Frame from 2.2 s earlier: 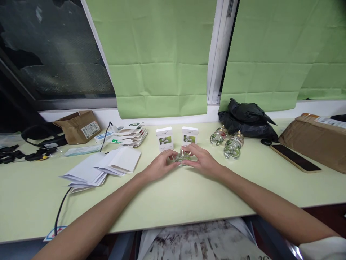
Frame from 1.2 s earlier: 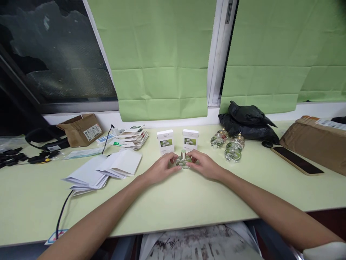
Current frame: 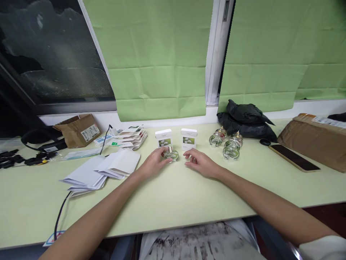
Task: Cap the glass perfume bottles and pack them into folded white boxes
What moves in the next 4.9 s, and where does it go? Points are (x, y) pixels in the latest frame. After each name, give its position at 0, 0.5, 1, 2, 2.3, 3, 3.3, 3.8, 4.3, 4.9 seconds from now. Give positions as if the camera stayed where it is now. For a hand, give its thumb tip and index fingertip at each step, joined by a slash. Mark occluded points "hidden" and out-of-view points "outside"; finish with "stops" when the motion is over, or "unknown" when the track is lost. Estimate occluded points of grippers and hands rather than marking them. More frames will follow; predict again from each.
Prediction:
round glass perfume bottle: (231, 152) (231, 152) (231, 152) (231, 152) (231, 153) (228, 149) (202, 152) (193, 164) stops
left hand: (172, 159)/(169, 154) (173, 158)/(170, 152) (173, 159)/(169, 152) (175, 160)/(172, 152) (176, 162)/(175, 157) (176, 162)/(176, 157) (179, 165)/(180, 159) (184, 170)/(183, 165) (187, 171)/(186, 163) (184, 170)/(183, 168)
right hand: (187, 164)/(185, 157) (188, 163)/(185, 157) (188, 162)/(186, 157) (226, 139)/(228, 134) (233, 149)/(236, 143) (229, 145)/(229, 142) (205, 150)/(204, 146) (197, 162)/(192, 157) (200, 162)/(197, 154) (228, 156)/(227, 157)

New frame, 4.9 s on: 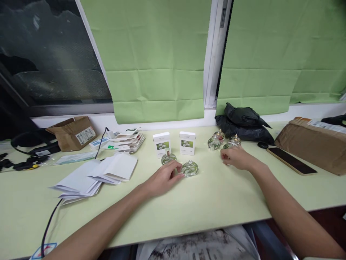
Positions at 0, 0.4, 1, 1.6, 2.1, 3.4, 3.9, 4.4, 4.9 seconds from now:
small silver spray nozzle: (224, 160) (196, 155) (193, 159) (193, 160) (194, 160) (193, 162) stops
right hand: (226, 159)/(226, 160) (200, 157)/(198, 156) (198, 156)/(196, 156) (197, 160)/(195, 157) (198, 158)/(197, 158) (198, 162)/(196, 160) (198, 163)/(197, 163) (197, 163)/(196, 164) (195, 162)/(193, 161)

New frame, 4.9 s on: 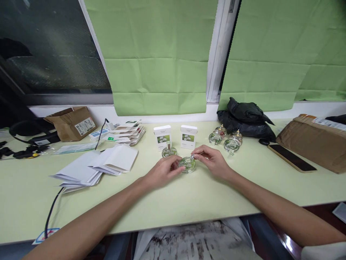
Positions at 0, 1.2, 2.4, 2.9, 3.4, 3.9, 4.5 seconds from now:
round glass perfume bottle: (188, 165) (189, 163) (188, 164) (189, 164) (189, 164) (189, 163) (196, 153)
shiny perfume bottle cap: (231, 152) (229, 155) (189, 154) (189, 156) (189, 156) (189, 155) (197, 145)
left hand: (184, 168)/(182, 165) (185, 169)/(182, 166) (185, 168)/(183, 165) (185, 168)/(182, 166) (185, 168)/(183, 166) (183, 167)/(182, 163) (158, 140)/(153, 142)
right hand: (196, 156)/(194, 155) (230, 156)/(230, 156) (193, 158)/(188, 155) (193, 159)/(188, 157) (191, 165)/(187, 157) (191, 165)/(188, 149) (198, 153)/(197, 140)

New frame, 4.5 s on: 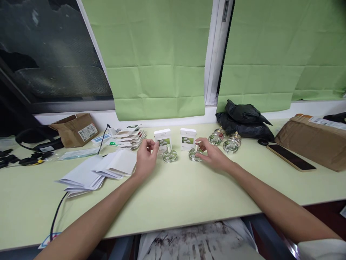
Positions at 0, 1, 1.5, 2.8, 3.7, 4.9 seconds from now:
round glass perfume bottle: (170, 156) (170, 156) (171, 159) (176, 167) (197, 143) (189, 146)
white perfume box with green picture: (163, 141) (164, 142) (168, 144) (171, 147) (179, 153) (184, 160)
left hand: (158, 144)/(154, 145) (163, 149)/(157, 139) (167, 151)/(160, 142) (169, 153)/(167, 143) (168, 161)/(179, 157) (176, 164)/(179, 154)
right hand: (198, 155)/(196, 142) (181, 172)/(176, 158) (180, 172)/(174, 165) (178, 175)/(176, 162) (197, 148)/(199, 138) (191, 151)/(191, 140)

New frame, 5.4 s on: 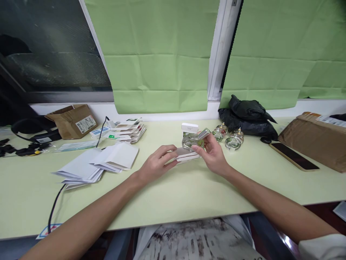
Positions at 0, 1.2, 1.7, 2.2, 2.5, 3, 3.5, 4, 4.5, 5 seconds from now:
round glass perfume bottle: (192, 142) (182, 161) stops
white perfume box with green picture: (186, 155) (167, 142) (167, 141) (174, 142) (173, 145) (184, 140) (185, 143) (188, 143) (190, 141) (193, 146)
left hand: (176, 161)/(179, 157) (167, 150)/(162, 142) (166, 150)/(169, 133) (172, 151)/(169, 135) (179, 158)/(169, 137) (175, 152)/(170, 133) (176, 149)/(165, 128) (169, 147)/(168, 126) (169, 147)/(170, 128) (179, 164)/(175, 132)
right hand: (195, 146)/(196, 136) (184, 164)/(186, 160) (183, 167)/(182, 155) (191, 156)/(185, 145) (191, 152)/(185, 149) (206, 135)/(203, 141) (199, 145)/(202, 142) (202, 142)/(203, 138) (203, 139)/(205, 135) (203, 142)/(203, 140)

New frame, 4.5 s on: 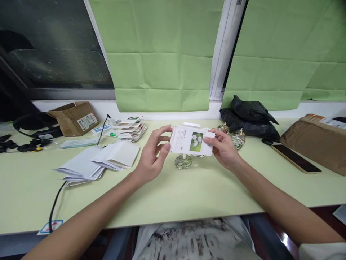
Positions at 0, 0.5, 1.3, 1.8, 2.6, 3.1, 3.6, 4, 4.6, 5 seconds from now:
white perfume box with green picture: (192, 141) (195, 146) (194, 146) (197, 144) (195, 146) (193, 145) (193, 143) (192, 142) (193, 144) (197, 148)
left hand: (170, 147)/(172, 127) (180, 163)/(177, 131) (182, 165)/(179, 132) (182, 161)/(183, 137) (182, 159)/(179, 133) (175, 152)/(179, 132) (174, 146)/(177, 137) (169, 144)/(176, 134) (173, 147)/(177, 134) (183, 152)/(180, 142)
right hand: (205, 139)/(206, 135) (205, 142)/(204, 140) (205, 142)/(203, 139) (206, 142)/(204, 140) (203, 145)/(198, 140) (201, 144)/(202, 141) (203, 142)/(207, 139) (203, 143)/(208, 140) (203, 143)/(206, 141) (203, 145)/(199, 142)

